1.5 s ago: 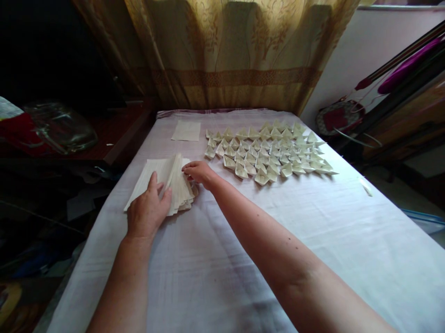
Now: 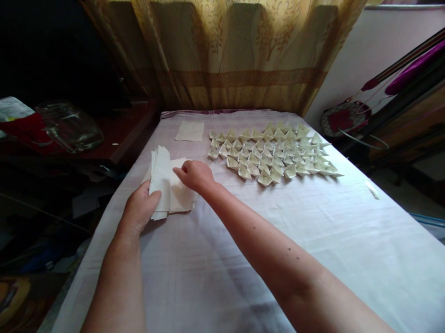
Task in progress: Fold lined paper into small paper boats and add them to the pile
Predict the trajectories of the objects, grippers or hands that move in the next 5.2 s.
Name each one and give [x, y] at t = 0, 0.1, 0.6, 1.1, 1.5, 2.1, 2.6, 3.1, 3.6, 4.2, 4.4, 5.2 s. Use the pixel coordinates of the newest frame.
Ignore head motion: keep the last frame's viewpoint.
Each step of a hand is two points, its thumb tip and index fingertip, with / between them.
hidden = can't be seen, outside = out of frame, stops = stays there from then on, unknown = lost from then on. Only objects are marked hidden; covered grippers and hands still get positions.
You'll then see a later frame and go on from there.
lined sheet with handwriting: hidden hidden hidden hidden [193, 179] [235, 208] [238, 211] [238, 210] [241, 215] [237, 213] stops
right hand: [174, 170]/[183, 176] [162, 171]/[173, 182] [182, 177]/[183, 184] [188, 172]/[193, 182] [192, 173]/[191, 179] [247, 196]/[240, 191] [263, 214]/[247, 208] [261, 222]/[247, 217] [263, 216]/[269, 230] [256, 213]/[253, 200] [256, 213]/[252, 201] [253, 211]/[252, 214]

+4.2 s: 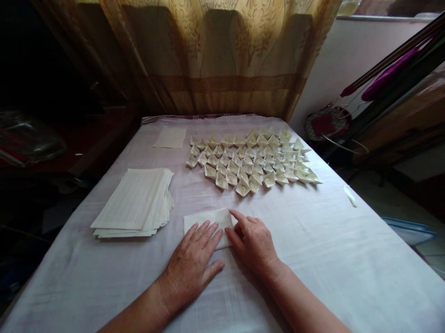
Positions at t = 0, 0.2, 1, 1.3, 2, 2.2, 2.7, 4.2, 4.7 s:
right hand: [230, 227]/[227, 213] [230, 228]/[227, 214] [227, 226]/[227, 228] [226, 225]/[227, 229] [226, 227]/[226, 227] [227, 226]/[226, 227] [227, 225]/[226, 226] [235, 238]/[231, 228] [234, 238]/[231, 229]

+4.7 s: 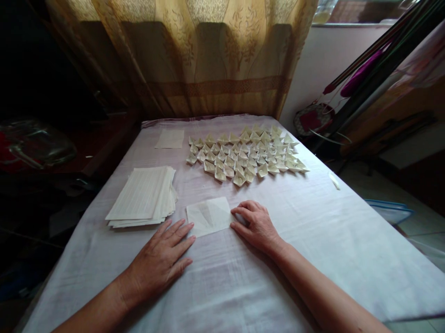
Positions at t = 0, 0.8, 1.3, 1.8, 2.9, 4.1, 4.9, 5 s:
lined sheet with handwriting: [209, 216] [209, 212] [217, 219] [215, 227] [209, 220] stops
left hand: [188, 257]/[196, 239] [207, 228]/[210, 231] [208, 230]/[214, 227] [203, 243]/[207, 241] [204, 241]/[213, 229] [204, 241]/[211, 228] [200, 257]/[207, 240] [196, 258]/[203, 241]
right hand: [234, 222]/[231, 214] [236, 228]/[226, 218] [232, 232]/[225, 231] [235, 234]/[224, 232] [222, 212]/[219, 207] [213, 227]/[215, 203] [226, 222]/[226, 201] [226, 222]/[227, 201]

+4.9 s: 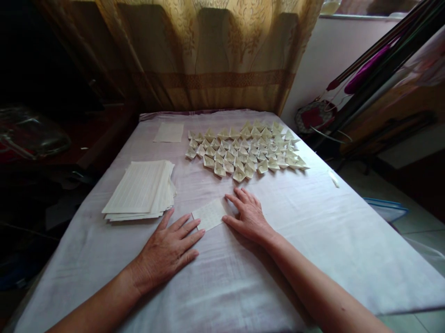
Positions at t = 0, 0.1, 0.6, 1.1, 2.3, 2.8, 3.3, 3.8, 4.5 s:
lined sheet with handwriting: [210, 215] [209, 215] [210, 214] [210, 213] [213, 214] [215, 213] [216, 216] [217, 224] [219, 221]
left hand: [198, 251]/[205, 234] [194, 253]/[201, 236] [190, 245]/[198, 233] [191, 238]/[198, 230] [209, 229]/[201, 229] [201, 219]/[204, 220] [214, 233]/[214, 234] [207, 236]/[210, 236] [211, 241]/[218, 227]
right hand: [224, 217]/[225, 196] [224, 217]/[225, 196] [223, 216]/[224, 197] [223, 216]/[225, 199] [221, 225]/[218, 206] [225, 223]/[216, 221] [220, 235]/[218, 234] [228, 229]/[227, 232] [227, 219]/[223, 209]

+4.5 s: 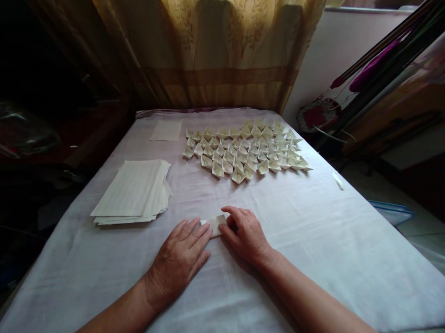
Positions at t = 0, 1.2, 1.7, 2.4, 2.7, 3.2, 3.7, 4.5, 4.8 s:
left hand: [207, 248]/[214, 232] [205, 249]/[213, 237] [204, 248]/[212, 239] [205, 259]/[213, 241] [201, 259]/[210, 243] [200, 264]/[210, 243] [197, 266]/[205, 236] [208, 236]/[204, 225] [208, 235]/[203, 227]
right hand: [224, 224]/[220, 212] [225, 222]/[221, 214] [223, 222]/[223, 227] [223, 229]/[224, 227] [223, 230]/[223, 227] [223, 230]/[224, 228] [220, 232]/[224, 227] [227, 229]/[222, 229] [215, 234]/[222, 227]

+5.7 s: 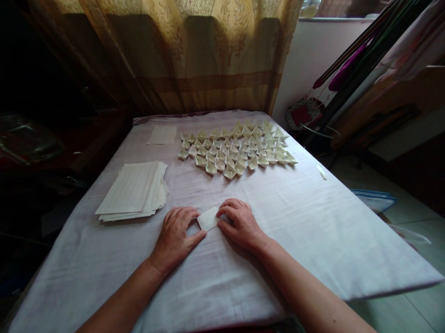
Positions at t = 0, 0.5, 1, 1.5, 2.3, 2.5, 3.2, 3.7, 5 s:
lined sheet with handwriting: [209, 218] [206, 216] [210, 210] [210, 209] [207, 207] stops
left hand: [201, 229]/[199, 218] [202, 228]/[200, 229] [200, 225]/[206, 216] [196, 223]/[203, 215] [197, 226]/[206, 218] [197, 227]/[206, 217] [196, 227]/[208, 219] stops
right hand: [221, 221]/[217, 217] [217, 218]/[211, 222] [221, 217]/[218, 216] [213, 222]/[210, 222] [217, 212]/[217, 219] stops

